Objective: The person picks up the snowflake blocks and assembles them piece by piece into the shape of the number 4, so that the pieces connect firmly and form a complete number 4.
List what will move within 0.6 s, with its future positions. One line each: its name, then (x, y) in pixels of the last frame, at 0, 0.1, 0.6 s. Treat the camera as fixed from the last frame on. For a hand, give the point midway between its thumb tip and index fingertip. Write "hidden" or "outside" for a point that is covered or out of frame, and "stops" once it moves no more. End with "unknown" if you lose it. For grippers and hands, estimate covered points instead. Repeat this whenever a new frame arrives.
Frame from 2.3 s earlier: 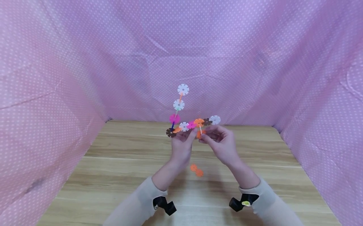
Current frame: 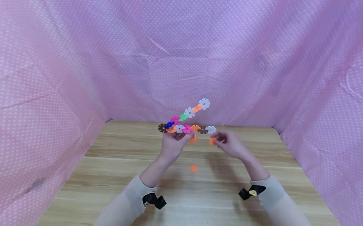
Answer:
orange snowflake block: (213, 141) (215, 134) (200, 123)
right hand: (212, 142) (214, 133) (202, 123)

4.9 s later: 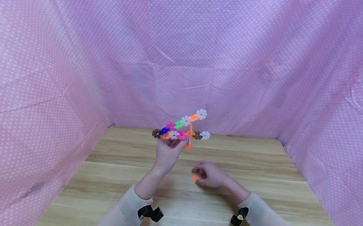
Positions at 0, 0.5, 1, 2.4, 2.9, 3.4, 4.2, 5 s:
multicolored snowflake block assembly: (183, 136) (183, 135) (183, 135) (185, 135) (185, 136) (186, 137) (191, 141) (190, 142)
orange snowflake block: (191, 128) (192, 127) (192, 127) (194, 128) (195, 128) (196, 130) (200, 133) (200, 135)
orange snowflake block: (195, 178) (195, 177) (196, 178) (208, 150) (215, 135) (208, 130) (204, 126) (202, 129)
left hand: (184, 134) (185, 133) (184, 133) (186, 133) (186, 133) (188, 136) (193, 141) (191, 140)
right hand: (193, 179) (194, 179) (195, 180) (206, 152) (210, 135) (204, 129) (200, 124) (201, 129)

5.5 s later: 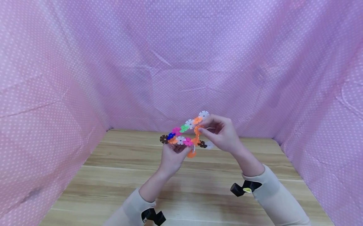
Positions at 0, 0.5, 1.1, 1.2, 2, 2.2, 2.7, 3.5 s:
multicolored snowflake block assembly: (188, 143) (189, 143) (191, 144) (191, 143) (188, 139) (188, 144) (189, 153) (188, 157)
orange snowflake block: (197, 135) (198, 136) (200, 136) (199, 135) (195, 132) (194, 136) (196, 148) (194, 152)
orange snowflake block: (198, 129) (199, 130) (200, 130) (199, 129) (195, 124) (193, 129) (196, 142) (194, 147)
left hand: (189, 141) (190, 142) (192, 144) (192, 142) (173, 134) (174, 136) (173, 142) (177, 147)
right hand: (198, 130) (200, 131) (201, 133) (200, 131) (203, 143) (203, 145) (201, 156) (199, 160)

